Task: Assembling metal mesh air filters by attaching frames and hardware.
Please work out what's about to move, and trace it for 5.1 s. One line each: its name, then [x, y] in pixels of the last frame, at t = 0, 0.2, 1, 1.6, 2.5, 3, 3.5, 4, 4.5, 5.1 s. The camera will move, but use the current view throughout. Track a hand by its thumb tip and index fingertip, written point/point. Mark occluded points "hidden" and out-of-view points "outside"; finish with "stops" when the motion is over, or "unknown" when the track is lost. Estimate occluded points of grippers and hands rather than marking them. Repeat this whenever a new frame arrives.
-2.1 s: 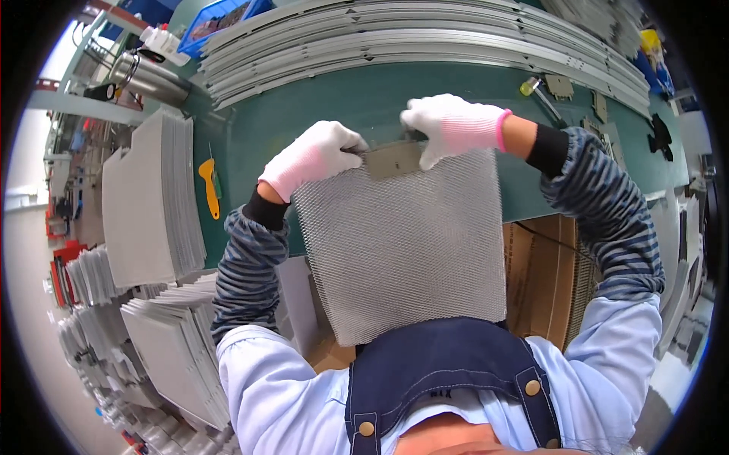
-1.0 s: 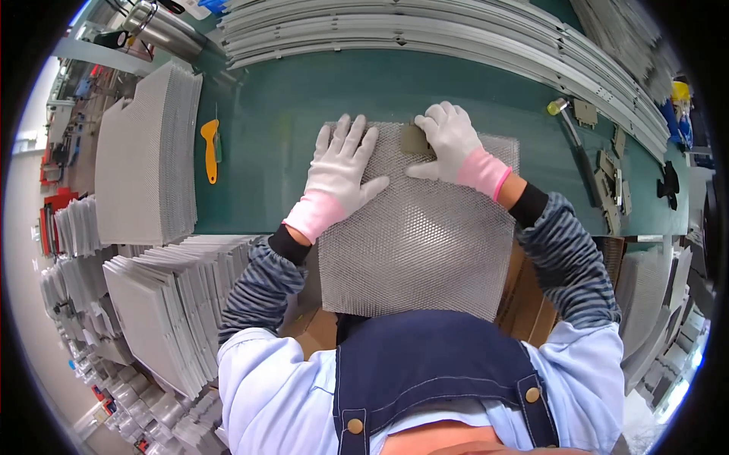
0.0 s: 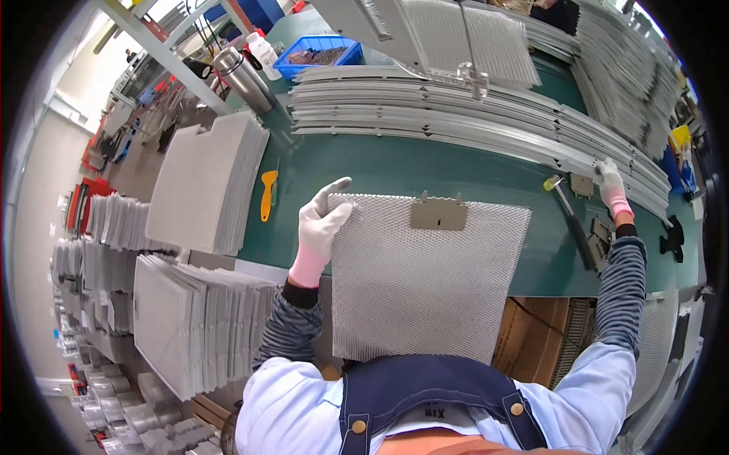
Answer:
silver metal mesh sheet: [424, 279] [426, 278] [423, 310] [406, 326] [438, 335] [440, 343] [407, 302] [413, 278] [414, 282] [447, 284]
olive plastic latch: [439, 214] [442, 216] [482, 255] [473, 279] [469, 293] [460, 312] [483, 257] [477, 214] [430, 211] [459, 219]
aluminum frame strip: [456, 136] [473, 119] [338, 188] [327, 224] [451, 266] [443, 284] [382, 201] [341, 173] [380, 189] [461, 201]
left hand: [343, 199]/[347, 186] [353, 203]/[359, 186] [349, 241]/[349, 197] [350, 246]/[359, 202] [258, 270]/[256, 246] [256, 277]/[261, 255] [296, 287]/[278, 259] [345, 299]/[346, 295] [336, 254]/[342, 252] [365, 233]/[369, 232]
right hand: [603, 174]/[598, 167] [624, 165]/[621, 158] [466, 217]/[448, 209] [448, 254]/[432, 231] [578, 277]/[572, 258] [554, 306]/[541, 252] [485, 253]/[461, 211] [472, 202]/[459, 171] [442, 206]/[444, 202] [515, 303]/[502, 299]

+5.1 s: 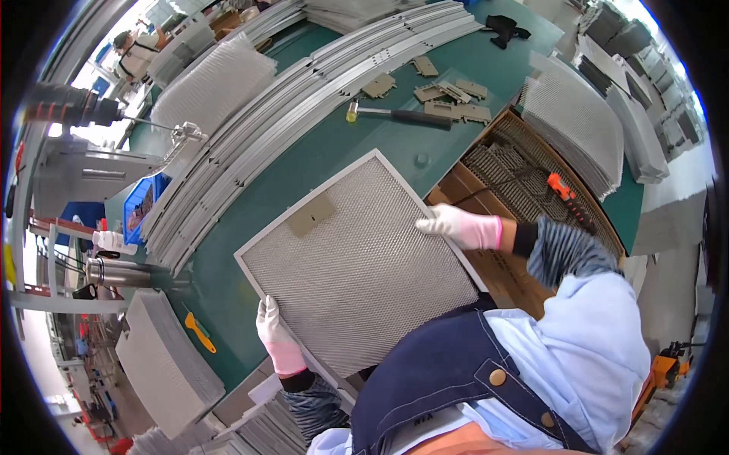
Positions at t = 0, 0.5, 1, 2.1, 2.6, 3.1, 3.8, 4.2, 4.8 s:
silver metal mesh sheet: [355, 264] [295, 252] [225, 277] [283, 371] [285, 359] [284, 341] [301, 328] [312, 302] [315, 302]
olive plastic latch: [311, 215] [229, 192] [170, 385] [259, 431] [245, 419] [251, 409] [266, 391] [262, 344] hidden
aluminum frame strip: [298, 204] [210, 171] [147, 393] [268, 445] [257, 431] [268, 427] [289, 420] [255, 354] [236, 332]
left hand: [267, 295]/[273, 290] [247, 360]/[234, 352] [341, 339]/[333, 325] [248, 320]/[242, 317] [260, 318]/[252, 320] [283, 285]/[247, 266] [277, 248]/[265, 248] [201, 315]/[192, 317] [260, 268]/[267, 245]
right hand: [418, 218]/[412, 225] [424, 239]/[414, 245] [275, 111]/[284, 104] [263, 309]/[265, 295] [290, 296]/[297, 270] [284, 249]/[290, 243] [302, 233]/[287, 233] [325, 206]/[309, 204] [321, 211]/[308, 205]

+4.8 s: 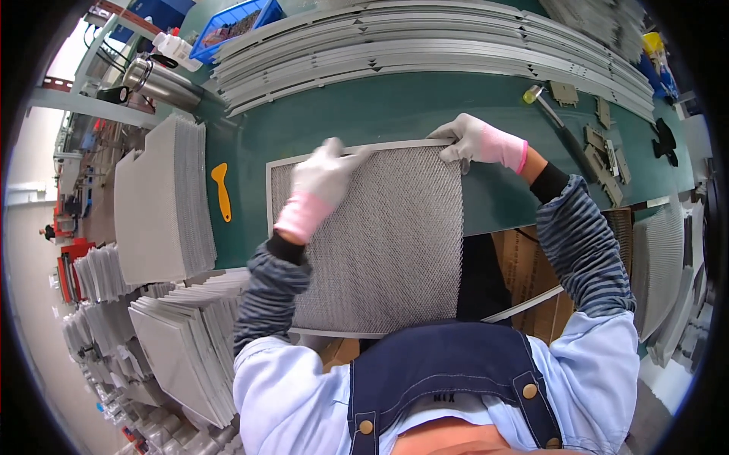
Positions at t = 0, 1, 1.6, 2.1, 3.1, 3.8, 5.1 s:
silver metal mesh sheet: [374, 237] [378, 238] [386, 221] [183, 200] [479, 242] [440, 228] [359, 291]
olive plastic latch: hidden hidden [295, 215] [381, 227] [569, 258] hidden hidden
aluminum frame strip: [270, 216] [266, 187] [281, 205] [62, 344] [569, 287] [547, 267] [293, 359]
left hand: [341, 165]/[365, 149] [424, 155]/[412, 148] [317, 249]/[307, 246] [122, 300]/[105, 279] [392, 185]/[407, 148] [310, 168]/[315, 144] [222, 263]/[204, 235]
right hand: [443, 157]/[430, 140] [450, 167]/[440, 156] [487, 165]/[495, 158] [522, 104]/[512, 99] [455, 164]/[450, 145] [434, 201]/[411, 154] [509, 163]/[508, 170]

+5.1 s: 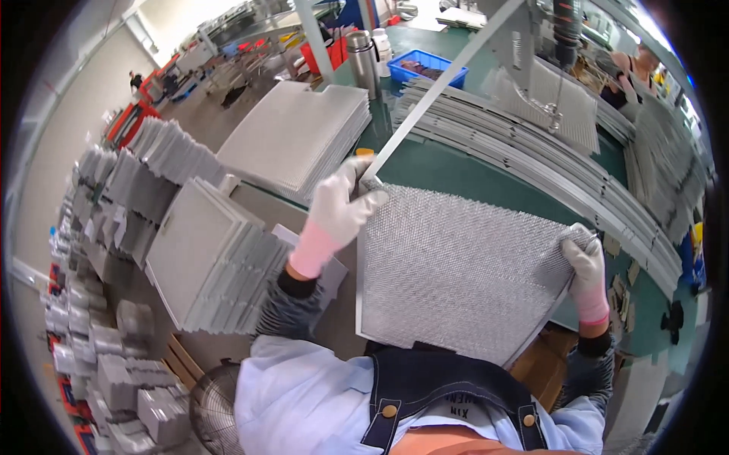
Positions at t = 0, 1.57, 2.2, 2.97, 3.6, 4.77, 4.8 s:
silver metal mesh sheet: [456, 267] [510, 281] [469, 280] [487, 141] [519, 168] [482, 126] [482, 125]
olive plastic latch: hidden hidden hidden [398, 121] hidden [449, 94] [449, 94]
aluminum frame strip: [360, 296] [569, 247] [540, 234] [453, 204] [523, 197] [502, 85] [502, 84]
yellow-tipped mallet: [596, 260] [596, 260] [596, 260] [596, 260] hidden [667, 129] [666, 125]
left hand: [385, 189]/[378, 167] [538, 241]/[536, 237] [527, 232]/[534, 216] [365, 137]/[373, 144] [502, 158]/[520, 124] [563, 156]/[554, 134] [566, 158]/[555, 135]
right hand: [566, 240]/[564, 243] [583, 274]/[606, 252] [564, 247]/[569, 240] [640, 170]/[632, 160] [586, 208]/[580, 199] [622, 143]/[608, 104] [621, 139]/[605, 102]

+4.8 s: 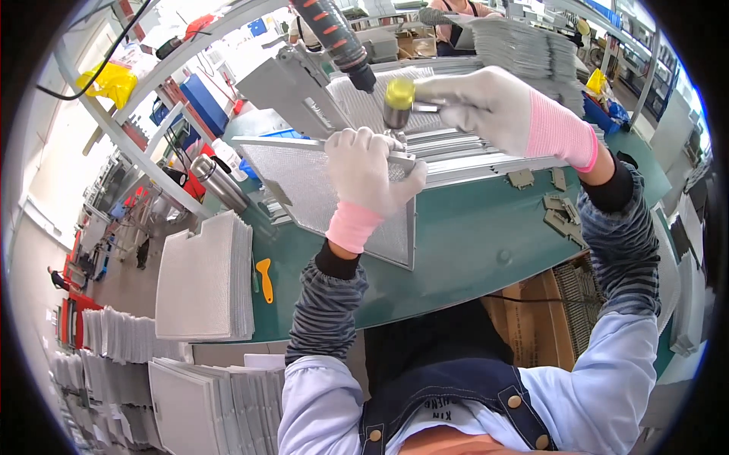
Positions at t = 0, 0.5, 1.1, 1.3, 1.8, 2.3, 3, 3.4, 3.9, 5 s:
silver metal mesh sheet: [325, 196] [321, 190] [316, 197] [308, 197] [320, 191] [326, 189] [324, 189] [323, 188] [328, 178] [409, 303]
olive plastic latch: [280, 191] [280, 188] [278, 192] [273, 196] [278, 188] [282, 186] [279, 188] [281, 187] [281, 182] [388, 248]
aluminum frame strip: [319, 144] [317, 146] [311, 153] [303, 158] [315, 145] [321, 139] [315, 137] [311, 133] [322, 123] [384, 238]
yellow-tipped mallet: [447, 109] [441, 98] [496, 212] [492, 232] stops
power screwdriver with screw feeder: [316, 63] [316, 63] [316, 63] [316, 63] [347, 48] [325, 61] [316, 68] [310, 76] [349, 52] [384, 119]
left hand: [417, 162]/[394, 151] [414, 170]/[390, 163] [413, 178]/[393, 161] [405, 186]/[394, 152] [417, 177]/[402, 159] [419, 172]/[406, 157] [422, 184]/[409, 174] [420, 181]/[412, 158] [418, 183]/[405, 171] [359, 316]/[357, 306]
right hand: [450, 112]/[414, 88] [449, 132]/[416, 116] [484, 211]/[471, 204] [454, 128]/[455, 115] outside unknown

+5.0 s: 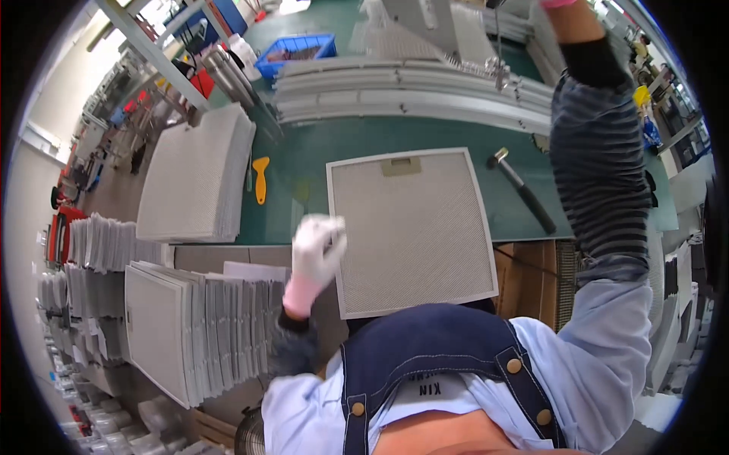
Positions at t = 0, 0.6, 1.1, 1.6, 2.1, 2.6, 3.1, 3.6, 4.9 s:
silver metal mesh sheet: [410, 231] [431, 192] [429, 236] [435, 242] [435, 246] [416, 239] [416, 239] [394, 203] [470, 112]
olive plastic latch: [401, 166] [443, 153] [437, 210] [443, 215] [449, 217] [423, 211] [423, 211] [462, 170] [350, 52]
aluminum frame strip: [399, 155] [433, 132] [430, 199] [430, 203] [439, 207] [424, 201] [424, 201] [444, 135] [452, 199]
power screwdriver with screw feeder: [439, 23] hidden hidden [386, 110] [384, 133] [370, 157] hidden hidden hidden
left hand: [353, 234]/[354, 222] [420, 150]/[401, 136] [426, 207]/[421, 186] [432, 211]/[422, 197] [434, 212]/[427, 195] [394, 197]/[382, 166] [326, 273]/[323, 266] [275, 247]/[270, 238] [360, 174]/[359, 165]

